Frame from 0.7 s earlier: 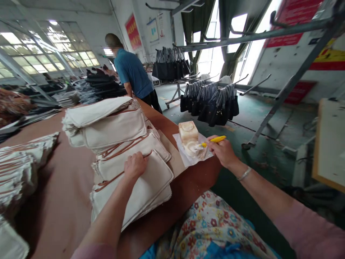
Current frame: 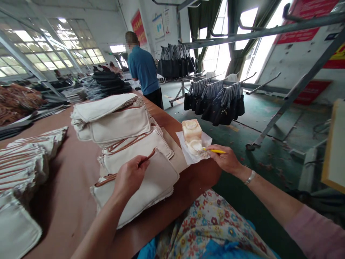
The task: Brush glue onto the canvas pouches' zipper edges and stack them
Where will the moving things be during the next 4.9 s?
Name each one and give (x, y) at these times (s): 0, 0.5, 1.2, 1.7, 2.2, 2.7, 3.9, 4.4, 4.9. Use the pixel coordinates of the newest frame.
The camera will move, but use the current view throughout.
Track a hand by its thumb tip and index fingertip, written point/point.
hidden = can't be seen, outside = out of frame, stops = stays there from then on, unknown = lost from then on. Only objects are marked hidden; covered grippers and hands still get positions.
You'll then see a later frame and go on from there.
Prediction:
yellow-handled glue brush: (211, 150) (204, 148) (193, 149) (190, 157) (219, 137) (208, 152) (186, 158) (184, 168) (182, 182)
cream canvas zipper pouch: (139, 186) (149, 194) (152, 204) (154, 209) (139, 217) (139, 203) (145, 215) (138, 220) (122, 247)
left hand: (149, 162)/(149, 162) (159, 169)/(159, 169) (163, 182)/(164, 180) (164, 188)/(165, 189) (88, 150)/(126, 179) (140, 177)/(137, 177) (160, 186)/(162, 185) (163, 203)/(164, 202) (133, 220)/(133, 219)
right hand: (209, 152)/(206, 151) (203, 143)/(204, 146) (189, 147)/(189, 151) (187, 154)/(191, 154) (226, 130)/(227, 135) (210, 146)/(213, 151) (181, 155)/(183, 158) (182, 161)/(185, 163) (175, 177)/(178, 175)

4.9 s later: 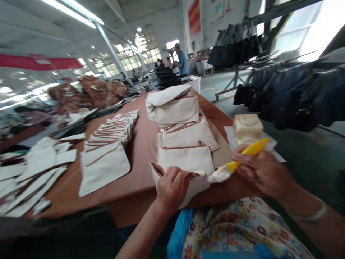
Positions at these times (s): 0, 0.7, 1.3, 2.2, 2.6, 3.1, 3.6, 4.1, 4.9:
yellow-handled glue brush: (238, 162) (239, 154) (270, 158) (265, 154) (237, 144) (249, 139) (246, 146) (306, 125) (283, 153)
cream canvas zipper pouch: (183, 187) (93, 168) (138, 159) stops
cream canvas zipper pouch: (185, 160) (185, 160) (190, 157) (189, 163) (207, 172) (208, 175) (215, 183) (256, 153) (198, 176)
left hand: (187, 176)/(187, 176) (141, 138)/(139, 137) (189, 147)/(187, 147) (201, 149)/(200, 149) (210, 154)/(211, 155) (215, 162)/(216, 162) (218, 168)/(215, 171) (205, 110)/(199, 126) (199, 158)/(198, 158)
right hand: (231, 155)/(233, 156) (236, 149)/(242, 153) (271, 151)/(273, 155) (267, 147)/(269, 151) (236, 137)/(237, 142) (244, 134)/(244, 141) (243, 141)/(246, 143) (319, 116)/(313, 124) (287, 147)/(289, 152)

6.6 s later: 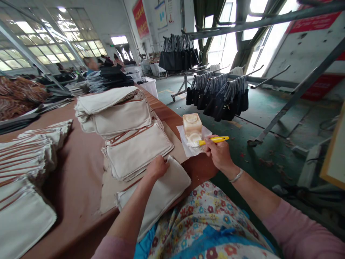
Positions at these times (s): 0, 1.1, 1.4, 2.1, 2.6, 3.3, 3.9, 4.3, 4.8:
yellow-handled glue brush: (209, 142) (188, 147) (185, 148) (179, 158) (187, 162) (207, 150) (215, 147) (211, 152) (211, 151)
cream canvas zipper pouch: (156, 193) (159, 199) (163, 206) hidden outside (13, 229) stops
cream canvas zipper pouch: (139, 150) (139, 150) (139, 150) (139, 150) (139, 150) (143, 150) (148, 152) (144, 155) (144, 153)
left hand: (167, 165)/(165, 166) (170, 177)/(169, 178) (171, 181)/(169, 182) (53, 210)/(53, 209) (57, 173)/(56, 171) (151, 131)/(147, 134) (151, 149)/(149, 150) (150, 142)/(150, 142) (157, 135)/(155, 133)
right hand: (206, 139)/(206, 140) (186, 142)/(189, 145) (184, 143)/(188, 143) (178, 152)/(184, 153) (186, 155)/(192, 160) (209, 144)/(210, 150) (217, 141)/(218, 146) (215, 145)/(217, 150) (215, 144)/(215, 148)

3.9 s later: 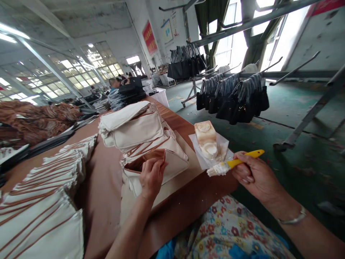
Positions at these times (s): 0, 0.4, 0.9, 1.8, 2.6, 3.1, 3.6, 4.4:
yellow-handled glue brush: (235, 163) (231, 170) (230, 169) (204, 157) (221, 161) (226, 164) (262, 141) (228, 163)
cream canvas zipper pouch: (162, 167) (158, 169) (159, 165) (174, 192) (181, 215) (177, 209) outside (170, 208)
left hand: (165, 163)/(163, 163) (164, 154)/(163, 154) (170, 146)/(168, 143) (186, 175)/(185, 171) (189, 192)/(189, 191) (189, 202)/(189, 202) (130, 144)/(170, 160) (184, 174)/(181, 177)
right hand: (237, 156)/(238, 161) (235, 161)/(238, 167) (234, 160)/(235, 166) (203, 151)/(204, 156) (219, 153)/(222, 156) (221, 160)/(225, 161) (273, 133)/(273, 139) (227, 157)/(230, 160)

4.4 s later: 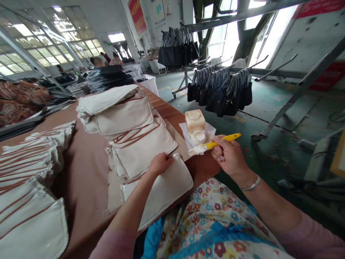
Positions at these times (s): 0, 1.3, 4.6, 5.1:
yellow-handled glue brush: (214, 144) (205, 144) hidden (196, 149)
cream canvas zipper pouch: (159, 189) (168, 197) outside (28, 208)
left hand: (173, 159)/(170, 162) (180, 179)/(179, 178) outside (137, 137)/(137, 138)
right hand: (214, 138)/(216, 141) (203, 139)/(206, 143) unknown

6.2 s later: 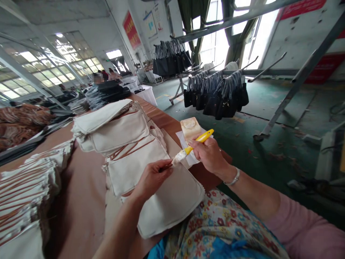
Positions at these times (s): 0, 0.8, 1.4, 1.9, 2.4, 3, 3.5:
yellow-handled glue brush: (192, 147) (197, 159) (222, 127) (204, 139) (206, 150) (190, 148) (196, 148)
cream canvas zipper pouch: (168, 198) (176, 212) (166, 187) (155, 197) (164, 196) (173, 202) (166, 199)
left hand: (174, 170)/(175, 162) (177, 184)/(175, 187) (128, 154)/(141, 167) (146, 173)/(145, 176) (162, 162)/(161, 165) (170, 172)/(172, 170) (175, 184)/(176, 181)
right hand: (191, 140)/(194, 145) (195, 151)/(199, 153) (217, 124)/(217, 128) (200, 141)/(199, 143) (204, 152)/(203, 153) (188, 143)/(192, 152) (193, 144)/(196, 150)

